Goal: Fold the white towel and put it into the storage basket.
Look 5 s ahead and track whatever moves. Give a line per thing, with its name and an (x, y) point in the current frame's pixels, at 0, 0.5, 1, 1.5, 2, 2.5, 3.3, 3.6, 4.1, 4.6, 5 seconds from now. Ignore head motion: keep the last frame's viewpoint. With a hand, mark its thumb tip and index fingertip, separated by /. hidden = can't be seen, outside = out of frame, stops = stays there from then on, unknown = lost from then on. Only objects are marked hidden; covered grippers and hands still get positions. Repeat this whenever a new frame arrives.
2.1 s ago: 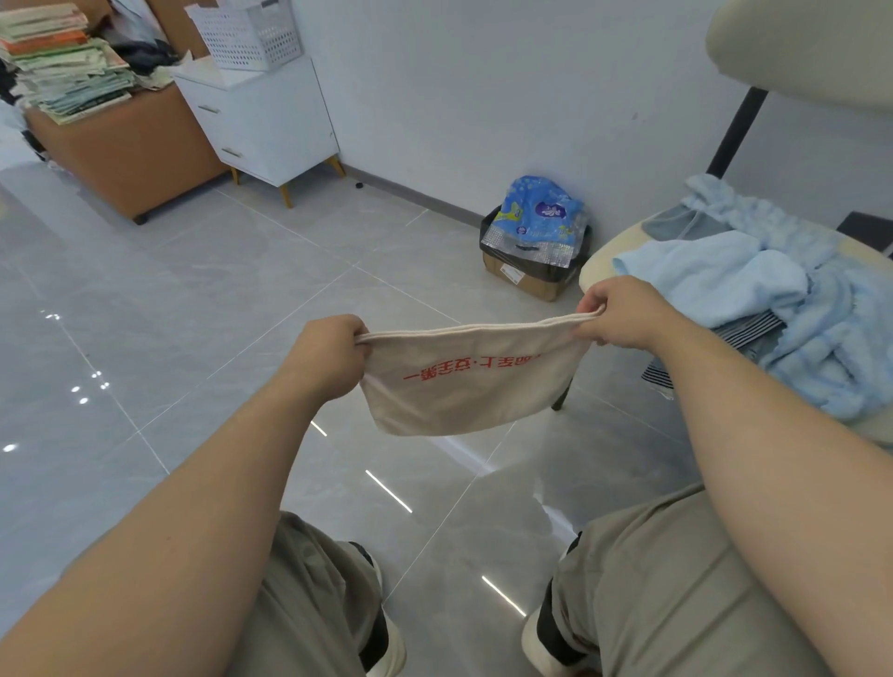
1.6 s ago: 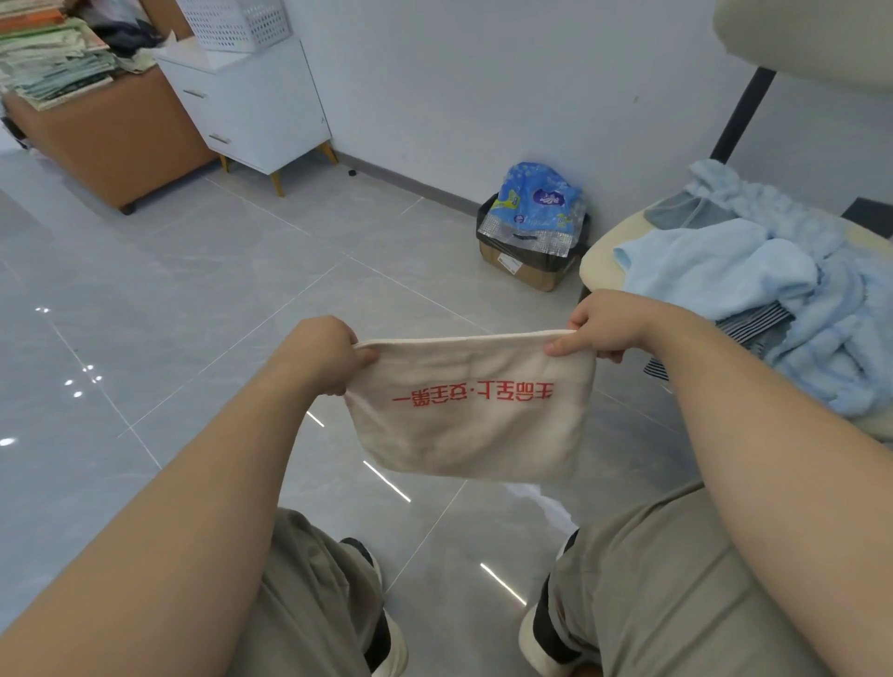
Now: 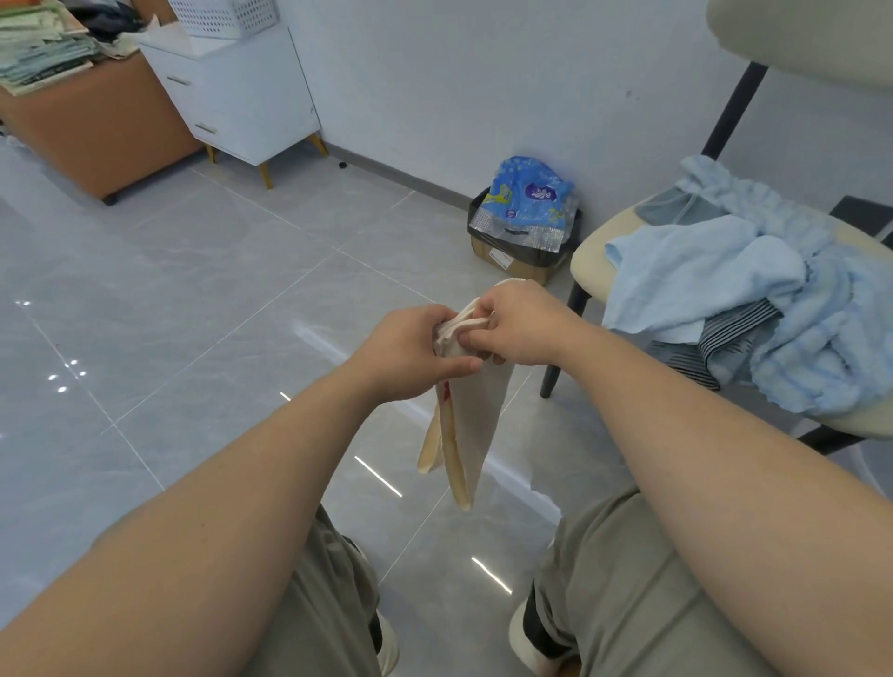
white towel with red lettering: (470, 408) (446, 398) (470, 392) (458, 391) (446, 398) (474, 376) (500, 330) (495, 344) (500, 356) (499, 356) (488, 338)
left hand: (479, 361)/(462, 334) (437, 338)/(445, 323) (414, 354)/(429, 355) (389, 347)/(408, 346) (458, 345)/(431, 316) (445, 392)/(429, 382) (396, 415)/(387, 403) (380, 409)/(360, 412) (389, 412)/(379, 430) (387, 407)/(392, 407) (374, 385)/(355, 379)
right hand: (465, 337)/(476, 341) (514, 309)/(532, 336) (525, 314)/(528, 312) (505, 313)/(487, 318) (461, 345)/(458, 329) (482, 290)/(467, 285) (560, 235)/(555, 232) (591, 248)/(586, 249) (604, 254)/(600, 254) (608, 255)/(605, 254) (609, 247)/(607, 248)

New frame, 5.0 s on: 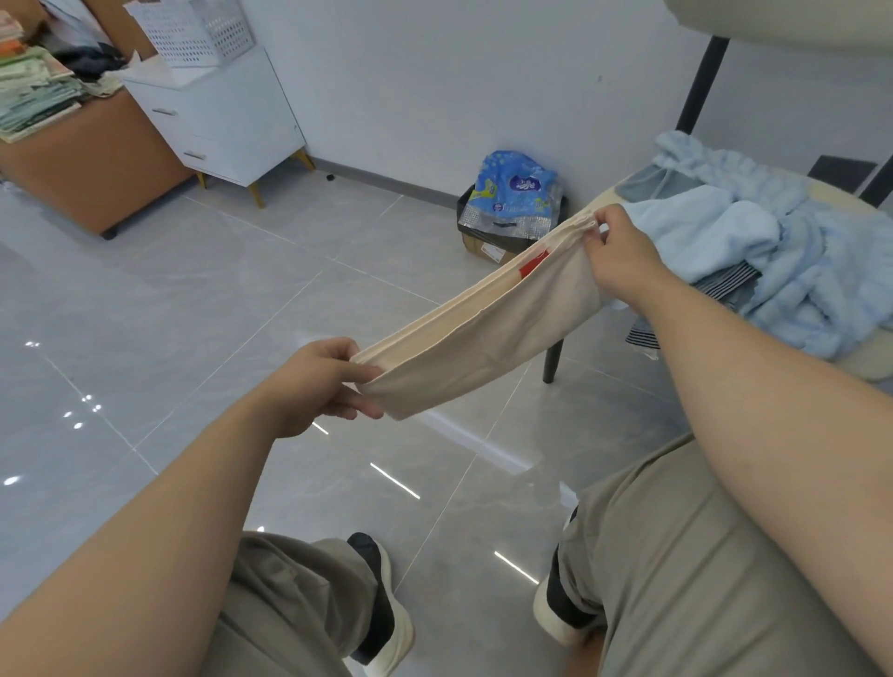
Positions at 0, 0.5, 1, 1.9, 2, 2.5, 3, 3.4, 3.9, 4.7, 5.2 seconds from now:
white towel with red lettering: (481, 324) (472, 308) (462, 334) (473, 337) (467, 324) (468, 331) (463, 316) (472, 345) (460, 354) (458, 385) (459, 381)
left hand: (377, 377)/(358, 373) (359, 332)/(356, 334) (343, 320)/(344, 339) (338, 327)/(348, 324) (324, 323)/(333, 324) (337, 338)/(340, 333) (368, 319)/(355, 298) (404, 341)/(381, 298) (455, 329)/(438, 271) (429, 355)/(452, 306) (434, 339)/(440, 305)
right hand: (588, 226)/(587, 228) (585, 203)/(584, 212) (565, 224)/(564, 234) (569, 242)/(570, 233) (568, 235)/(556, 237) (566, 236)/(546, 248) (558, 234)/(555, 232) (522, 286)/(515, 242) (466, 315)/(440, 276) (479, 363)/(487, 351) (456, 354)/(469, 336)

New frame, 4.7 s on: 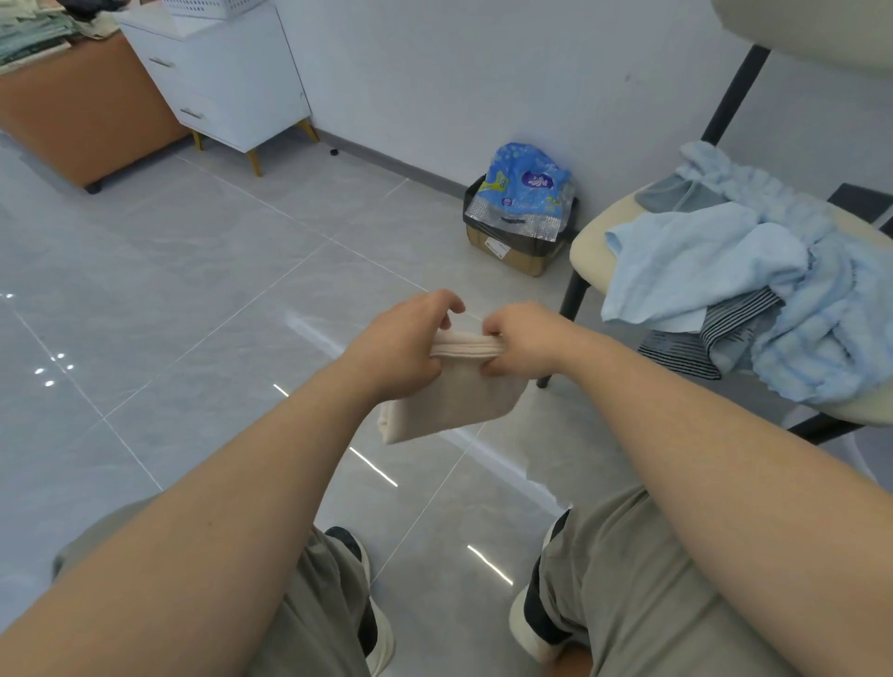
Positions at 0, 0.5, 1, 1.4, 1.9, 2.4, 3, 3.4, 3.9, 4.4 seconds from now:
white towel with red lettering: (458, 391) (459, 387) (463, 340) (467, 339) (451, 341) (484, 317) (466, 322) (447, 318) (321, 177) outside
left hand: (430, 356)/(460, 306) (438, 341)/(448, 304) (407, 346)/(415, 346) (430, 354)/(426, 365) (405, 372)/(404, 374) (467, 320)/(448, 289) (421, 268)/(418, 292) (400, 293)/(405, 308) (274, 173)/(291, 201) outside
right hand: (482, 370)/(492, 357) (459, 359)/(474, 340) (474, 321)/(498, 309) (478, 317)/(498, 305) (470, 324)/(489, 316) (488, 291)/(494, 280) (510, 314)/(509, 309) (477, 306)/(476, 310) (392, 177)/(394, 222) outside

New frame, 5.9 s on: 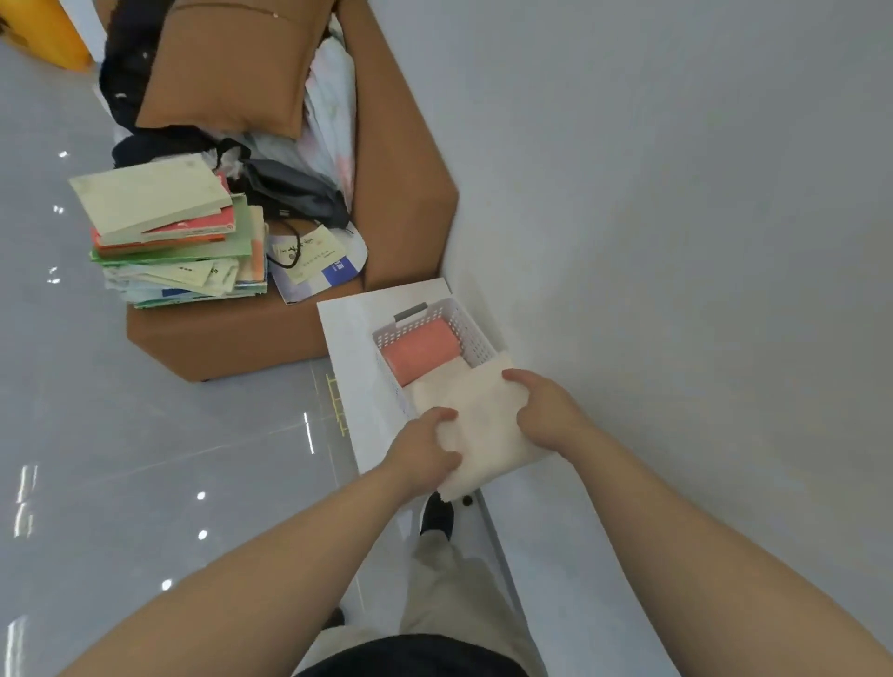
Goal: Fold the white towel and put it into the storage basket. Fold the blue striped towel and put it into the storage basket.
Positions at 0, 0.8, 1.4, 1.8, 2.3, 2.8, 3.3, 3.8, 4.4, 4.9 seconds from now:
white towel with red lettering: (483, 423) (440, 367) (434, 375) (445, 346) (457, 405) hidden hidden hidden hidden hidden
left hand: (457, 452)/(455, 409) (448, 416)/(419, 386) (434, 417)/(418, 383) (437, 396)/(435, 382) (511, 553)/(503, 562) outside unknown
right hand: (533, 413)/(507, 373) (464, 374)/(466, 360) (468, 404)/(445, 359) (482, 376)/(474, 366) (560, 613)/(552, 587) unknown

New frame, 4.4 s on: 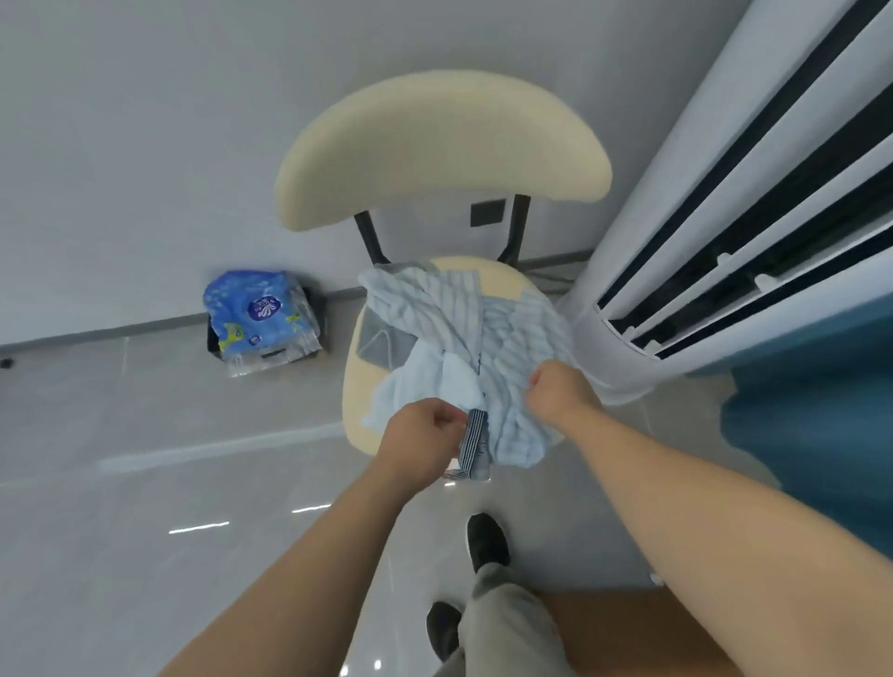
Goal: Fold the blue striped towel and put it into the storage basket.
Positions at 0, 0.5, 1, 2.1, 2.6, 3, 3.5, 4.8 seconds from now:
blue striped towel: (502, 349) (487, 357) (384, 447) (279, 568) (288, 577) (290, 588) (308, 570) (303, 537)
left hand: (453, 426)/(466, 426) (479, 477)/(484, 468) (536, 596)/(424, 544) (240, 666)/(229, 642) (199, 649)/(203, 657) (208, 644)/(216, 639) (254, 621)/(240, 607) (247, 608)/(257, 616)
right hand: (536, 389)/(535, 386) (530, 369)/(536, 350) (508, 524)/(491, 579) (291, 593)/(286, 614) (282, 589)/(298, 576) (295, 578)/(300, 564) (272, 584)/(275, 588) (284, 526)/(287, 529)

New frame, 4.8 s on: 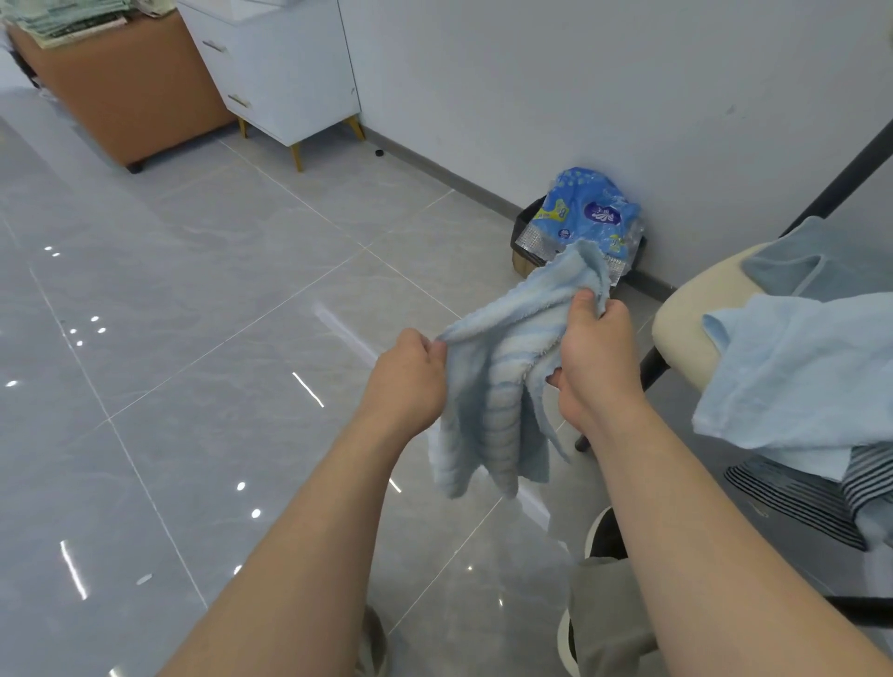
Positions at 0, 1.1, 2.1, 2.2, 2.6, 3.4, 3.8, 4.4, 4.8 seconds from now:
blue striped towel: (502, 370) (533, 349) (451, 430) (427, 437) (446, 408) (470, 435) (467, 426) (468, 443) (474, 442)
left hand: (443, 335)/(433, 360) (552, 428)/(515, 427) (428, 359)/(428, 373) (426, 354)/(431, 364) (422, 340)/(432, 347) (436, 365)/(435, 354) (439, 371)/(434, 355) (438, 381)/(435, 352) (437, 383)/(441, 348)
right hand: (585, 281)/(569, 298) (591, 311)/(577, 303) (541, 319)/(548, 342) (502, 336)/(516, 344) (473, 401)/(446, 370) (458, 370)/(444, 355) (460, 355)/(446, 352) (456, 383)/(436, 372) (469, 368)/(450, 365)

